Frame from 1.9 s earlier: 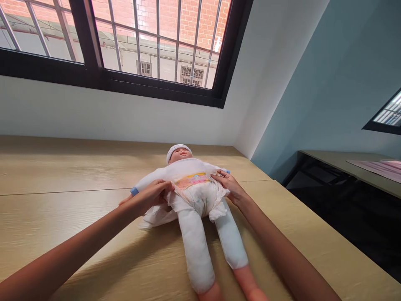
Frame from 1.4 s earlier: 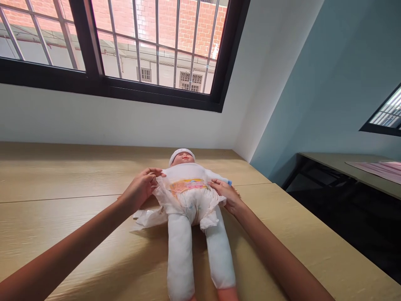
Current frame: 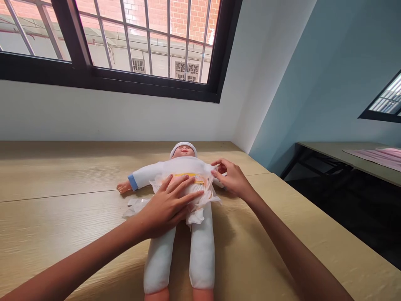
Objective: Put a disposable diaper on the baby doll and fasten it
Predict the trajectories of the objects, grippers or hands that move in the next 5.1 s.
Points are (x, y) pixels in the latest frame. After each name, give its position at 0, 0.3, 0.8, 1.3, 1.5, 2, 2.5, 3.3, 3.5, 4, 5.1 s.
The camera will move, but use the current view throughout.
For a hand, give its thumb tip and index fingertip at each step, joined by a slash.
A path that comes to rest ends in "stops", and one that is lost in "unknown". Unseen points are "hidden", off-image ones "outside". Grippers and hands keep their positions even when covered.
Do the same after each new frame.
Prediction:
left hand: (189, 206)/(204, 194) (190, 207)/(204, 194) (191, 208)/(205, 193) (192, 210)/(204, 194) (192, 209)/(204, 194) (192, 209)/(204, 193) (192, 212)/(203, 194) (190, 212)/(204, 194) (190, 212)/(205, 194) (196, 210)/(205, 194) (228, 211)/(223, 196)
right hand: (212, 173)/(211, 168) (222, 176)/(222, 177) (210, 223)/(205, 212) (211, 213)/(207, 211) (211, 221)/(202, 210) (218, 204)/(215, 208) (226, 196)/(225, 201) (219, 202)/(220, 196) (218, 203)/(219, 197) (218, 200)/(222, 194) (230, 199)/(232, 185)

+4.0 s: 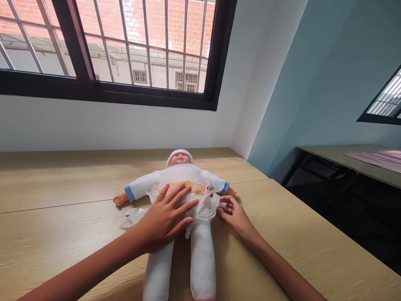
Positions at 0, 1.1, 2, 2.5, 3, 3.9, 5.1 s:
left hand: (190, 220)/(200, 203) (224, 220)/(219, 204) (221, 218)/(216, 212) (221, 219)/(212, 217) (225, 221)/(216, 218) (225, 229)/(220, 214) (229, 238)/(219, 225)
right hand: (215, 209)/(219, 203) (226, 208)/(227, 193) (226, 206)/(229, 193) (226, 206)/(229, 192) (212, 185)/(206, 168) (214, 188)/(202, 169) (202, 171)/(199, 166)

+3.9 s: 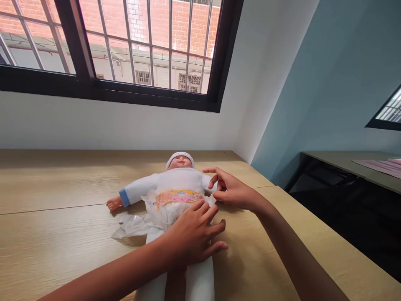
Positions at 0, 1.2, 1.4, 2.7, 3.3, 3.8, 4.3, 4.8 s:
white disposable diaper with colorful waistband: (178, 208) (177, 209) (176, 209) (176, 210) (180, 217) (177, 210) stops
left hand: (227, 246)/(222, 227) (232, 256)/(221, 239) (233, 256)/(221, 234) (233, 255)/(219, 235) (192, 214)/(193, 219) (131, 229)/(133, 222) (136, 213)/(134, 212) (142, 238)/(146, 222)
right hand: (216, 196)/(203, 174) (203, 178)/(200, 172) (202, 194)/(199, 191) (203, 195)/(198, 189) (195, 205)/(191, 198) (195, 208)/(191, 200) (195, 209)/(193, 200) (192, 207)/(192, 202)

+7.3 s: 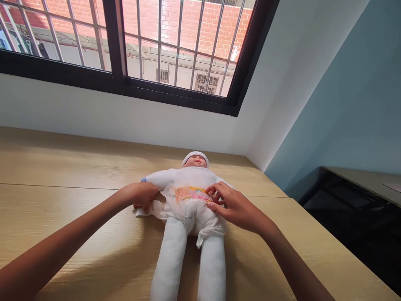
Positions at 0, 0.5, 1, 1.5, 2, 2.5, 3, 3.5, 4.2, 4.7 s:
left hand: (142, 211)/(144, 207) (144, 204)/(149, 201) (150, 191)/(157, 187) (166, 184)/(164, 183) (194, 193)/(187, 194) (191, 187)/(186, 193) (191, 202)/(187, 199) (194, 195)/(189, 196) (182, 202)/(168, 232) (180, 223)/(152, 253)
right hand: (208, 205)/(208, 200) (198, 203)/(192, 195) (154, 214)/(161, 208) (181, 203)/(182, 188) (181, 202)/(190, 199) (191, 196)/(186, 190) (212, 163)/(235, 173) (201, 180)/(218, 215) (183, 201)/(170, 246) (175, 224)/(147, 268)

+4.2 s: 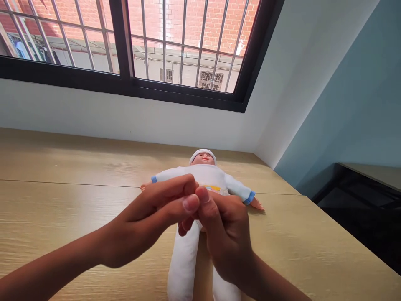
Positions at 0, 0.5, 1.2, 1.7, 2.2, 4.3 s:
left hand: (199, 195)/(186, 223) (200, 213)/(173, 241) (199, 232)/(169, 252) (202, 232)/(173, 244) (199, 241)/(174, 255) (194, 212)/(187, 216)
right hand: (199, 194)/(188, 236) (196, 213)/(170, 254) (196, 230)/outside (204, 235)/outside (197, 242)/outside unknown

